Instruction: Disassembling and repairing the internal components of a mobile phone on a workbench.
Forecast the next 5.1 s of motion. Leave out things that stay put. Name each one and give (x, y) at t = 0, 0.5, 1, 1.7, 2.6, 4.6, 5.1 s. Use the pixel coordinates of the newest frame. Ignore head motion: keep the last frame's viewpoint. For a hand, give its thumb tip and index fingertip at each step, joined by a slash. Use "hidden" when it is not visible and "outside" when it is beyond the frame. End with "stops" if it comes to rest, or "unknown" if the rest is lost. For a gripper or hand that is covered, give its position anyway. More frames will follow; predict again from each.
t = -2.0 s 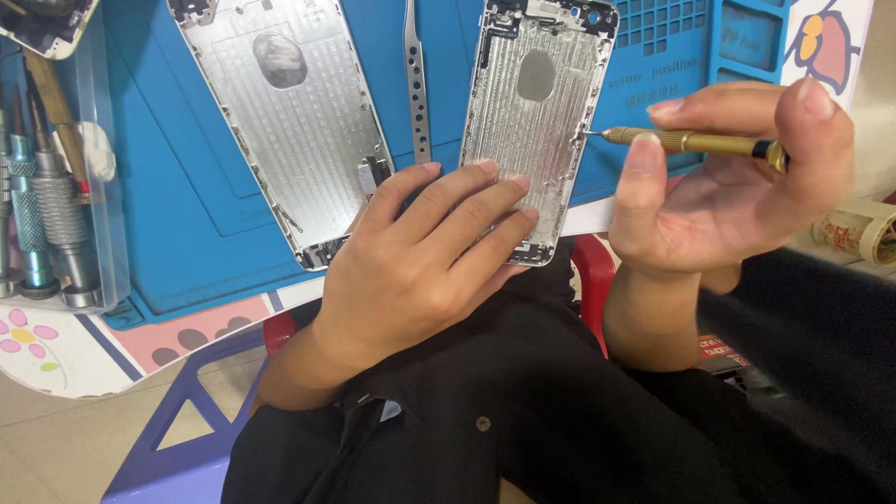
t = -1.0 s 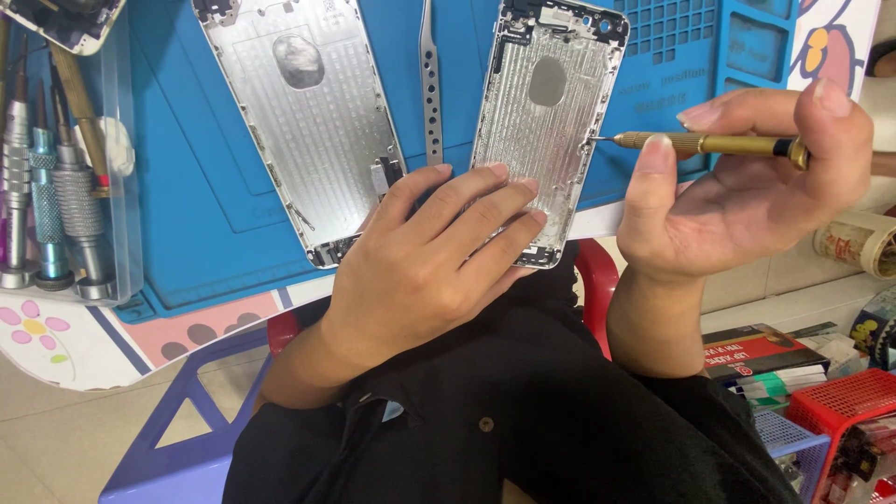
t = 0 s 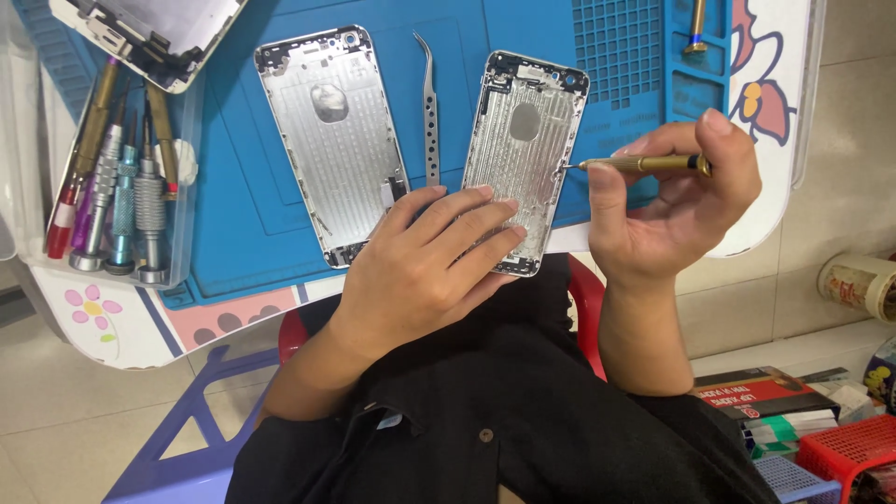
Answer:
gold precision screwdriver with black band: (645, 165) (681, 159) (666, 157) (647, 163) (651, 159) (657, 136) (653, 142)
left hand: (507, 275)/(517, 232) (526, 287)/(522, 239) (553, 208)/(537, 151) (545, 188)/(525, 168) (514, 188)/(512, 168) unknown
right hand: (598, 157)/(711, 126) (658, 149)/(787, 110) (648, 156)/(758, 106) (635, 160)/(741, 101) (641, 152)/(742, 100) (647, 130)/(757, 79) (643, 138)/(757, 83)

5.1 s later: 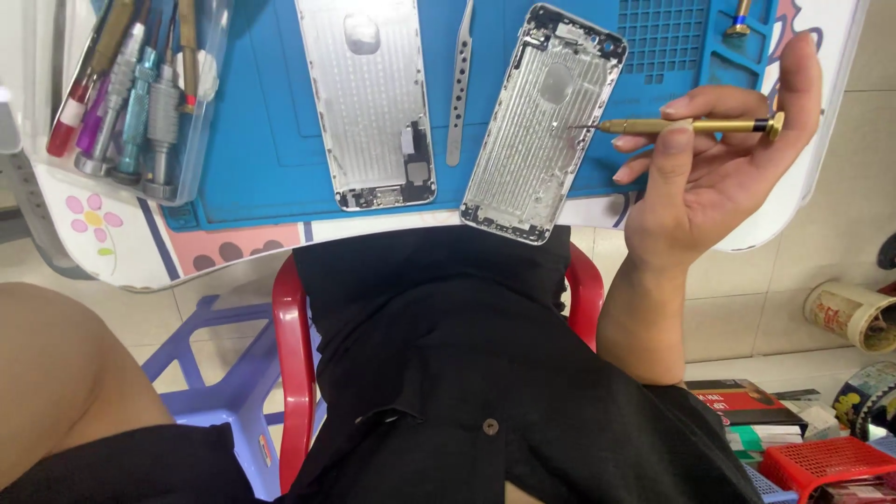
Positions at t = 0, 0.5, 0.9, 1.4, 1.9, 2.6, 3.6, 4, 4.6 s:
gold precision screwdriver with black band: (682, 126) (683, 128) (690, 137) (687, 161) (683, 164) (688, 166) (694, 165) (718, 130) (714, 130)
right hand: (674, 120)/(792, 78) (672, 118)/(791, 77) (682, 137)/(754, 106) (672, 166)/(754, 125) (673, 169)/(757, 121) (676, 170)/(772, 118) (691, 168)/(803, 109) (725, 127)/(824, 85) (714, 128)/(810, 84)

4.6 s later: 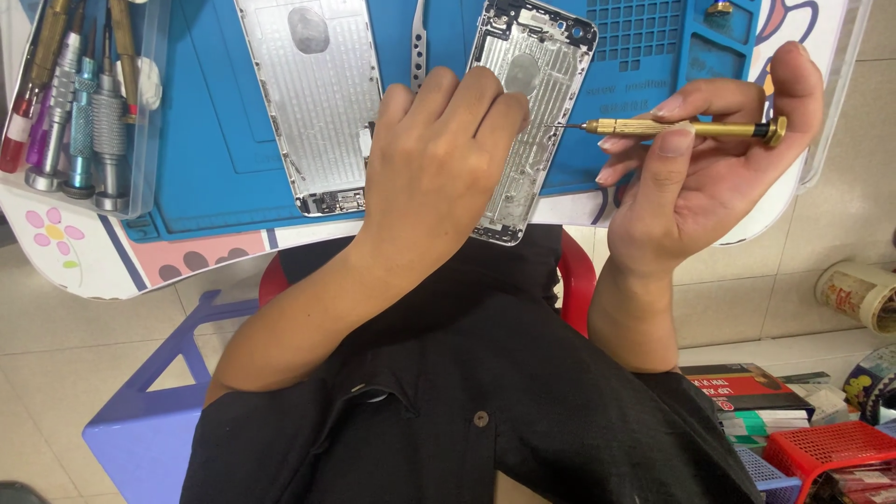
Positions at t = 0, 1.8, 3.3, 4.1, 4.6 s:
gold precision screwdriver with black band: (678, 129) (665, 112) (692, 120) (657, 59) outside
right hand: (676, 128)/(775, 79) (665, 105)/(761, 62) (691, 108)/(792, 76) (642, 56)/outside outside

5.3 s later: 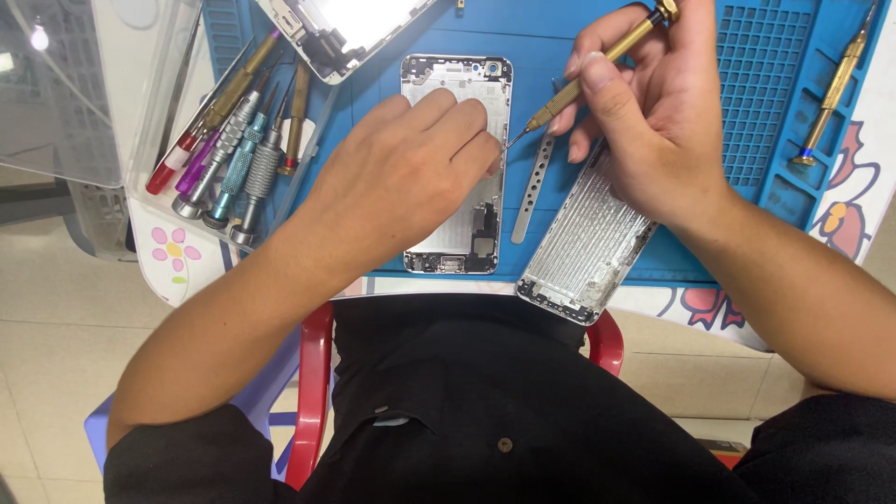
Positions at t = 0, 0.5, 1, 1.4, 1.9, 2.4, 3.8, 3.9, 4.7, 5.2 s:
gold precision screwdriver with black band: (591, 73) (598, 69) (602, 71) (590, 86) (590, 89) (591, 93) (584, 92) (583, 92) (582, 92) (594, 84)
left hand: (477, 165)/(476, 157) (489, 192)/(467, 170) (490, 184)/(474, 170) (501, 175)/(483, 155) (504, 166)/(486, 155) (502, 170)/(487, 160) (495, 180)/(480, 171) (498, 179)/(482, 170) (498, 168)/(483, 158) (499, 175)/(486, 160)
right hand: (591, 68)/outside (606, 56)/(641, 3) (612, 56)/outside (598, 80)/(643, 13) (590, 90)/(630, 32) (588, 95)/(636, 22) (586, 87)/(625, 33) (588, 88)/(624, 33) (591, 88)/(624, 38) (594, 80)/(635, 25)

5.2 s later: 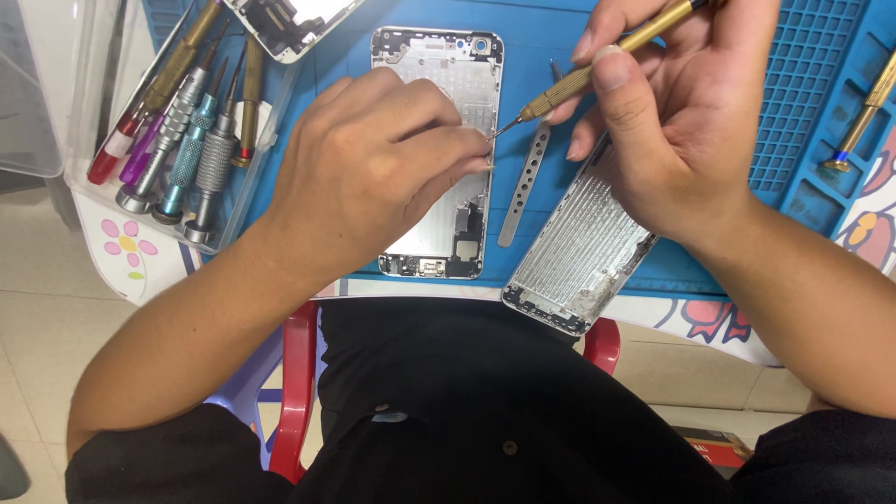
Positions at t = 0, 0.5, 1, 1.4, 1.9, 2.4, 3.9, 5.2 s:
gold precision screwdriver with black band: (605, 62) (632, 90) (628, 80) (621, 79) (617, 77) (614, 83) (588, 130) (587, 128)
left hand: (488, 171)/(472, 153) (445, 150)/(468, 126) (452, 155)/(454, 148) (464, 145)/(466, 143) (476, 158)/(473, 146) (468, 153)/(466, 143) (476, 173)/(473, 159) (483, 169)/(472, 160)
right hand: (605, 57)/outside (606, 91)/outside (608, 82)/outside (605, 84)/outside (593, 75)/(681, 1) (590, 90)/(675, 10) (560, 118)/(619, 74) (562, 114)/(620, 64)

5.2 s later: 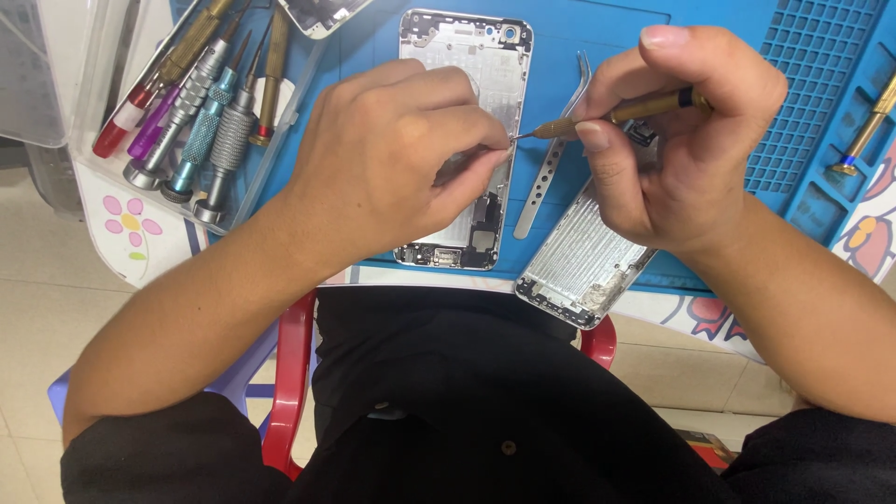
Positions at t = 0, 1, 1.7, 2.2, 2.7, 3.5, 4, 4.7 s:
gold precision screwdriver with black band: (616, 116) (628, 89) (627, 87) (635, 77) (636, 78) (665, 88) (659, 120) (697, 94)
left hand: (502, 157)/(491, 147) (504, 153)/(483, 147) (501, 150)/(490, 144) (494, 150)/(486, 141) (509, 151)/(491, 145) (503, 143)/(484, 146) (508, 166)/(502, 155) (512, 194)/(493, 176)
right hand: (587, 103)/(663, 49) (596, 85)/(698, 2) (599, 82)/outside (608, 72)/outside (612, 73)/outside (633, 101)/(712, 6) (636, 145)/(688, 72) (718, 109)/(738, 13)

